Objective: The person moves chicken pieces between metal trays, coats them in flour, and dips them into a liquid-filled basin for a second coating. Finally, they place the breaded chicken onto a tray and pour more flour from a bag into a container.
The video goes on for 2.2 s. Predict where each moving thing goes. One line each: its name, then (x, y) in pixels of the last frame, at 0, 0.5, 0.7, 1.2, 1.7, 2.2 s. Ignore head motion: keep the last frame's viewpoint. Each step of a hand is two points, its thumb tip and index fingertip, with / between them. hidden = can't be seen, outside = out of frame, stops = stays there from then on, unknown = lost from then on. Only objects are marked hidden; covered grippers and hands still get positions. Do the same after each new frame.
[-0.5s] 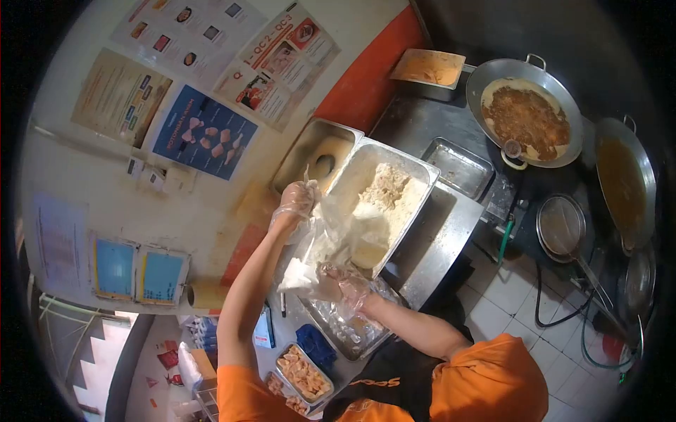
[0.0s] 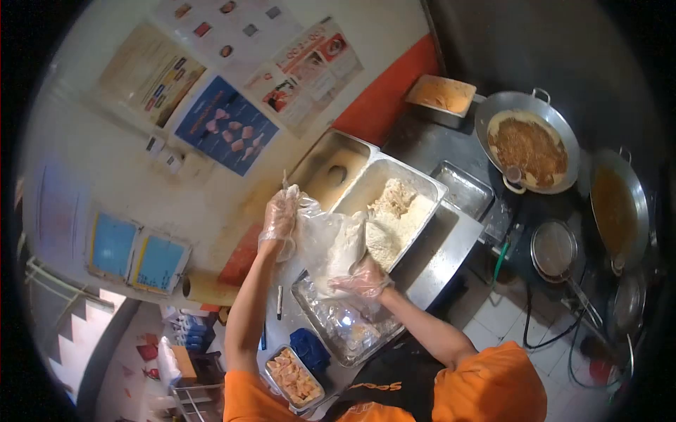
clear plastic flour bag: (332, 243) (268, 277) (245, 307) (262, 336) stops
left hand: (295, 190)/(300, 200) (221, 269)/(226, 263) (202, 293)/(202, 287) (224, 337)/(219, 331) (368, 342)/(354, 308) (376, 310)/(376, 277)
right hand: (332, 283)/(348, 250) (302, 294)/(296, 242) (270, 321)/(271, 281) (319, 345)/(317, 324) (363, 304)/(354, 300) (373, 240)/(368, 233)

